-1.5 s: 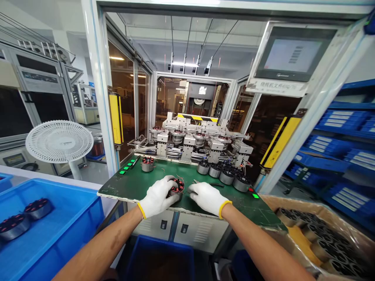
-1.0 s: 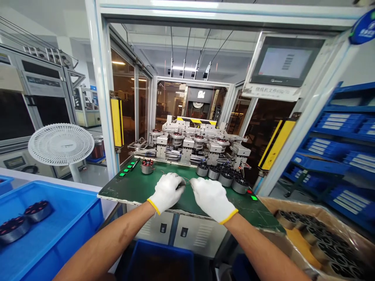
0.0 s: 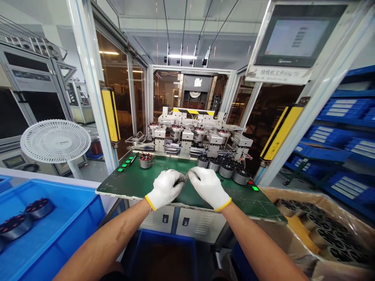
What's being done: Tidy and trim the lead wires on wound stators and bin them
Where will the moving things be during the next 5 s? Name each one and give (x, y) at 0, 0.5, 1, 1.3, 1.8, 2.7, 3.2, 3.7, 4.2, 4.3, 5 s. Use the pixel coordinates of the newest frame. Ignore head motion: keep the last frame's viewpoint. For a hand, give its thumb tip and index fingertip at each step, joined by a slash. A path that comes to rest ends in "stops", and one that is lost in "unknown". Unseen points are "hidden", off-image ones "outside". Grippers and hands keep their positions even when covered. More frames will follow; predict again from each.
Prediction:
copper-wound metal stator: (176, 183) (176, 185) (170, 186) (168, 184) (166, 184) (168, 187) (168, 187) (167, 185) (164, 184) (165, 185) (169, 186)
left hand: (182, 183)/(184, 183) (182, 184)/(184, 181) (175, 191)/(172, 184) (172, 176)/(175, 172) (167, 178)/(172, 175) (165, 177)/(161, 173) (165, 177)/(159, 175) (148, 169)/(148, 169) (148, 158)/(151, 150) (158, 174)/(168, 161) (172, 195)/(178, 180)
right hand: (190, 176)/(188, 182) (201, 174)/(199, 182) (201, 171)/(200, 176) (191, 177)/(191, 178) (187, 181)/(186, 174) (192, 168)/(195, 160) (192, 188)/(190, 187) (188, 186)/(187, 185) (165, 197)/(161, 184) (159, 199)/(153, 189) (189, 167)/(183, 168)

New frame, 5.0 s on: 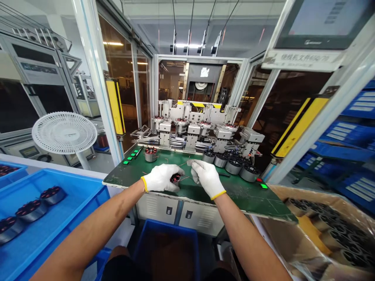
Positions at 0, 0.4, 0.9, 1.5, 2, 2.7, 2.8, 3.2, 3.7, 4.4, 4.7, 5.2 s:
left hand: (177, 188)/(184, 174) (179, 186)/(182, 175) (183, 182)/(182, 173) (180, 187)/(187, 181) (167, 198)/(176, 195) (188, 164)/(193, 164) (192, 164)/(197, 165) (176, 178)/(179, 177) (176, 187)/(180, 181) (180, 182)/(180, 181) (177, 185)/(181, 181) (181, 184)/(178, 181)
right hand: (195, 162)/(189, 162) (187, 185)/(183, 190) (166, 202)/(163, 205) (195, 185)/(194, 186) (193, 177)/(189, 174) (181, 193)/(184, 195) (180, 194)/(184, 197) (182, 196)/(183, 194) (175, 203)/(175, 200) (173, 198)/(174, 199) (176, 215)/(174, 200) (181, 200)/(181, 201)

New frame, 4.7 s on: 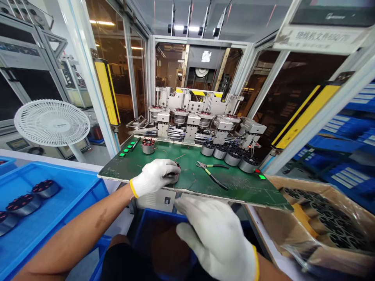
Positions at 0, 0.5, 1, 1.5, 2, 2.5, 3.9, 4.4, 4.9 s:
left hand: (176, 178)/(180, 174) (180, 177)/(177, 174) (181, 181)/(180, 174) (177, 182)/(178, 158) stops
right hand: (176, 210)/(174, 194) (181, 193)/(180, 194) (194, 181)/(189, 179) (159, 219)/(152, 202) (179, 174)/(183, 166) (185, 171)/(182, 177) (183, 172)/(182, 172) (177, 171)/(181, 176) (185, 180)/(182, 172)

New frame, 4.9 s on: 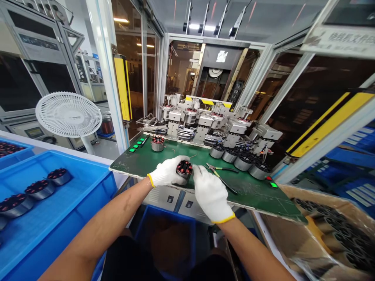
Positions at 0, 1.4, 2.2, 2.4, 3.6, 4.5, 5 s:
left hand: (185, 181)/(188, 160) (202, 173)/(182, 162) (185, 181)/(188, 165) (176, 183)/(189, 170) (190, 176)/(186, 164) (181, 184)/(184, 164) (181, 182)/(184, 165)
right hand: (196, 180)/(193, 172) (235, 196)/(228, 197) (217, 178)/(211, 178) (208, 181)/(204, 175) (184, 157)/(179, 152) (193, 175)/(187, 171) (191, 190)/(188, 188)

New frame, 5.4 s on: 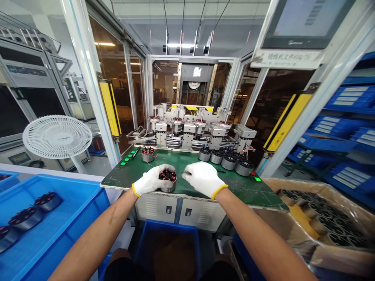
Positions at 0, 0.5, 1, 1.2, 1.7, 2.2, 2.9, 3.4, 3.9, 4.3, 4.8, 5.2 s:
left hand: (171, 184)/(174, 172) (171, 184)/(174, 172) (174, 186)/(176, 174) (175, 185)/(176, 174) (176, 183)/(177, 173) (176, 182)/(177, 172) (176, 197)/(179, 196) (170, 199)/(176, 196) (166, 189)/(172, 188) (171, 167)/(177, 168) (177, 165)/(180, 161) (170, 185)/(174, 181)
right hand: (183, 174)/(188, 176) (185, 191)/(182, 185) (185, 185)/(178, 186) (185, 172)/(177, 171) (183, 185)/(177, 174) (180, 180)/(178, 178) (181, 180)/(176, 178) (180, 180)/(178, 174) (181, 181)/(179, 178) (181, 189)/(180, 189) (173, 198)/(173, 191) (173, 199)/(173, 200)

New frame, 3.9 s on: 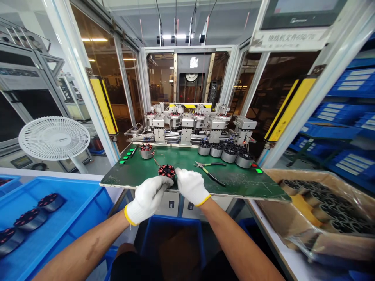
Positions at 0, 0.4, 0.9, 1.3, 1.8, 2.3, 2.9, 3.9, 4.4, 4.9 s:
left hand: (164, 185)/(171, 184) (169, 163)/(176, 164) (175, 160)/(178, 156) (170, 181)/(173, 177) (169, 182)/(174, 176) (175, 175)/(173, 175) (172, 180)/(171, 174) (175, 177)/(172, 174) (169, 186)/(170, 161) (174, 181)/(172, 164)
right hand: (180, 177)/(179, 173) (181, 185)/(180, 184) (173, 194)/(173, 187) (173, 195)/(174, 196) (184, 168)/(177, 159) (172, 193)/(172, 193) (189, 179)/(185, 176) (182, 184)/(181, 185) (159, 219)/(151, 204) (175, 177)/(175, 163)

